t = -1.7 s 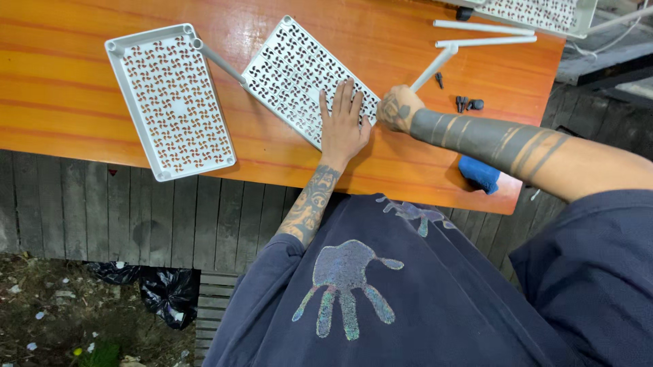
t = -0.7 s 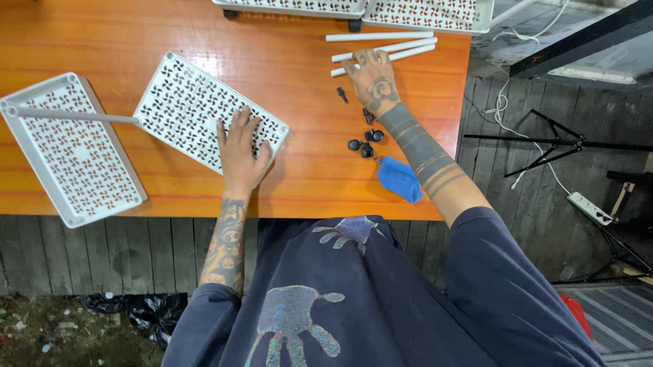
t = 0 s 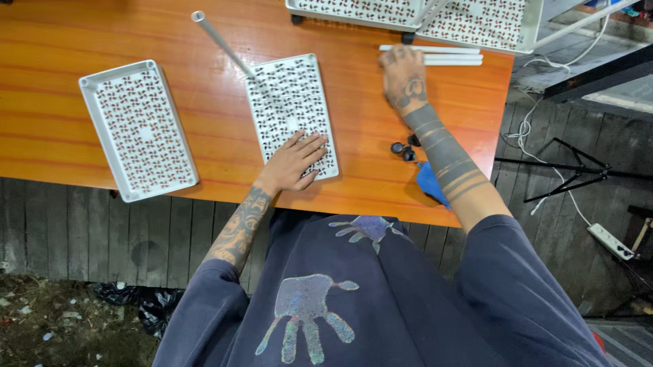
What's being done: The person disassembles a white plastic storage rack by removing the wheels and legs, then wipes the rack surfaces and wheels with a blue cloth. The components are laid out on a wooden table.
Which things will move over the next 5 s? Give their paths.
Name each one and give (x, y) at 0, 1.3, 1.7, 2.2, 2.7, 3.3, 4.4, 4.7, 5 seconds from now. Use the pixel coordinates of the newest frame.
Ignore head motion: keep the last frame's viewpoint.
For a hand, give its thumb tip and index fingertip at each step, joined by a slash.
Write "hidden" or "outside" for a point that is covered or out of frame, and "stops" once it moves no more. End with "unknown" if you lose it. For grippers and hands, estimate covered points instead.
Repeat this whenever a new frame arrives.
white perforated plastic tray: (292, 120) (262, 147) (263, 141) (273, 143) (275, 142) (275, 142) (268, 127) (286, 126) (293, 119)
white plastic rod: (225, 48) (356, 88) (376, 71) (443, 89) (439, 88) (434, 71) stops
left hand: (316, 172)/(324, 149) (313, 137)/(300, 107) (315, 133)/(304, 104) (332, 142)/(328, 114) (381, 165)/(385, 140) (353, 181)/(357, 165) (247, 169)/(234, 152) (250, 161)/(239, 142) (235, 139)/(205, 113)
right hand: (385, 67)/(383, 63) (336, 104)/(339, 99) (330, 101)/(328, 96) (408, 98)/(398, 81) (410, 91)/(403, 80) (406, 155)/(405, 145) (318, 156)/(344, 132) (327, 158)/(361, 142) (348, 162)/(378, 142)

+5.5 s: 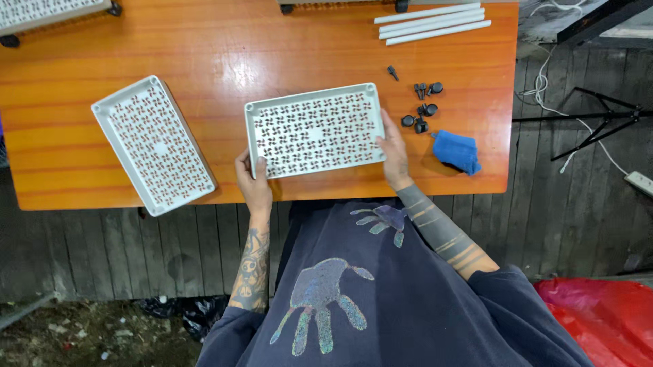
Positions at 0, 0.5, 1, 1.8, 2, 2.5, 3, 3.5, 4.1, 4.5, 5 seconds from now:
white perforated plastic tray: (315, 131) (314, 134) (340, 132) (324, 126) (327, 130) (320, 124) (323, 123) (319, 118) (318, 121) (314, 120) (311, 118)
blue cloth: (456, 152) (456, 152) (467, 146) (314, 126) (278, 115) (300, 159) (285, 151) (316, 91) (307, 112) (272, 127) (269, 107)
left hand: (258, 157)/(253, 149) (274, 159)/(251, 148) (451, 174)/(459, 160) (269, 147)/(258, 137) (259, 135)/(247, 119) (267, 131)/(257, 106) (270, 130)/(260, 106) (269, 137)/(257, 106) (264, 131)/(253, 105) (261, 132)/(251, 106) (256, 128)/(250, 105)
right hand: (379, 136)/(381, 110) (370, 156)/(384, 122) (463, 160)/(470, 136) (321, 137)/(313, 118) (282, 130)/(276, 108) (319, 171)/(302, 161) (290, 159)/(282, 148) (315, 89)/(310, 89) (310, 108)/(312, 100) (283, 142)/(269, 131) (267, 127)/(265, 112)

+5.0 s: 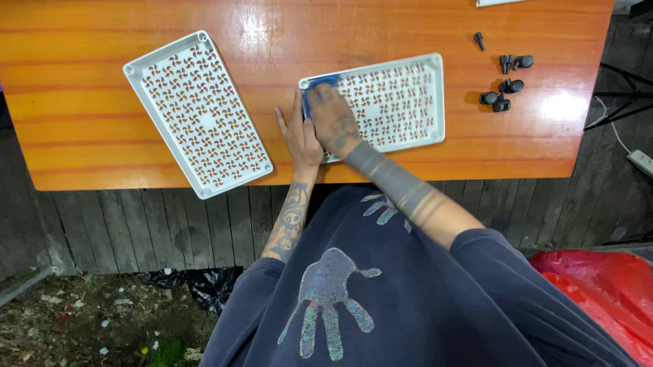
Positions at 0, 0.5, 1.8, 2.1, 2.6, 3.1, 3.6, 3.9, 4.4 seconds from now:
white perforated plastic tray: (372, 109) (383, 120) (376, 106) (380, 107) (381, 98) (380, 96) (381, 94) (378, 102) (378, 102)
blue cloth: (318, 91) (362, 103) (404, 122) (362, 132) (423, 108) (422, 69) (402, 62) (395, 122) (358, 131)
right hand: (314, 112)/(312, 96) (366, 117)/(354, 103) (419, 142)/(403, 132) (372, 148)/(360, 140) (433, 122)/(421, 116) (424, 93)/(421, 75) (411, 77)/(403, 62) (408, 140)/(393, 128) (372, 150)/(355, 138)

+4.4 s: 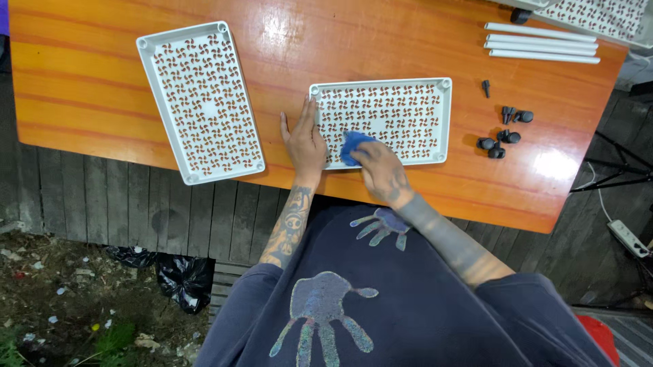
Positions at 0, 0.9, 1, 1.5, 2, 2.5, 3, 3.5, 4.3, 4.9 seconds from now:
white perforated plastic tray: (380, 123) (383, 131) (383, 127) (379, 126) (387, 122) (385, 119) (385, 119) (384, 118) (386, 121) (398, 120)
blue cloth: (356, 148) (323, 113) (322, 109) (416, 151) (326, 117) (324, 102) (421, 90) (395, 140) (452, 121) (452, 116)
left hand: (314, 126)/(313, 98) (311, 123)/(303, 96) (309, 123)/(298, 96) (313, 121)/(306, 99) (316, 123)/(314, 104) (318, 123)/(315, 103) (320, 124)/(319, 103) (319, 120)/(317, 100) (326, 122)/(309, 96) (338, 124)/(333, 105)
right hand: (367, 169)/(352, 153) (324, 113)/(317, 98) (323, 124)/(316, 112) (420, 169)/(415, 154) (331, 106)/(330, 98) (327, 110)/(321, 99) (430, 101)/(423, 87) (398, 161)/(390, 150) (462, 123)/(463, 115) (481, 110)/(473, 110)

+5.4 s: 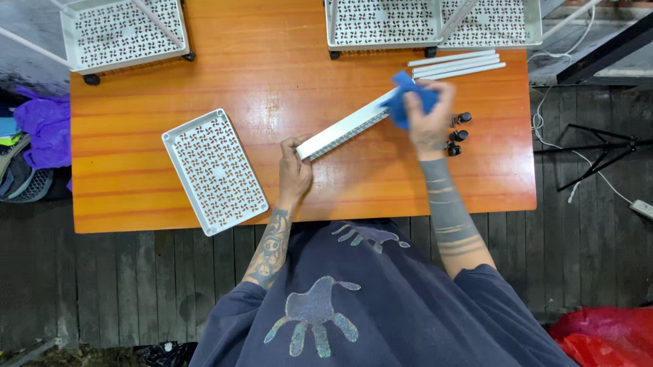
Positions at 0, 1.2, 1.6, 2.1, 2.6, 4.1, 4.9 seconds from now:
white perforated plastic tray: (355, 121) (364, 119) (352, 122) (352, 123) (342, 124) (341, 134) (343, 128)
blue cloth: (410, 101) (300, 149) (383, 88) (294, 144) (357, 97) (339, 138) (354, 107)
left hand: (307, 151)/(300, 143) (313, 165)/(310, 154) (307, 160)/(309, 146) (306, 166)/(300, 155) (298, 164)/(297, 152) (330, 162)/(323, 141) (320, 156)/(323, 138)
right hand: (410, 94)/(427, 88) (293, 162)/(288, 146) (389, 84)/(387, 76) (286, 161)/(282, 148) (356, 100)/(354, 97) (350, 117)/(347, 114) (365, 94)/(357, 96)

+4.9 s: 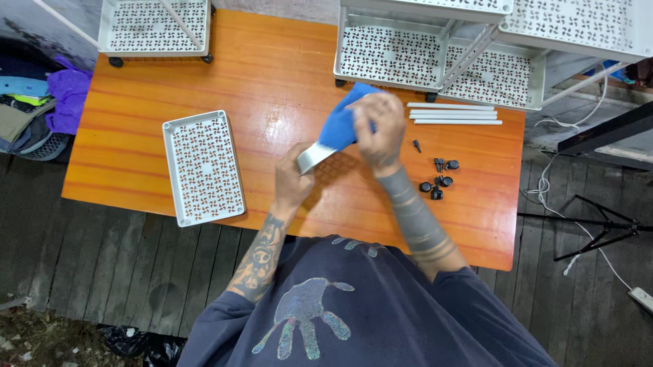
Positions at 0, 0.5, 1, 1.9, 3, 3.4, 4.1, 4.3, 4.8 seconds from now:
white perforated plastic tray: (336, 139) (353, 145) (349, 142) (362, 139) (338, 144) (337, 142) (337, 143) (334, 142) (331, 148)
blue cloth: (345, 118) (362, 120) (363, 116) (300, 162) (322, 139) (285, 159) (300, 150) (272, 171) (374, 105)
left hand: (310, 161)/(316, 145) (323, 165)/(330, 144) (316, 165)/(325, 144) (325, 169)/(325, 155) (294, 173)/(296, 165) (291, 178)/(294, 171) stops
right hand: (357, 108)/(349, 109) (373, 109)/(363, 106) (381, 101)/(370, 100) (310, 157)/(315, 150) (332, 132)/(333, 129) (292, 161)/(293, 157) (308, 152)/(309, 149) (277, 174)/(277, 166) (395, 97)/(384, 105)

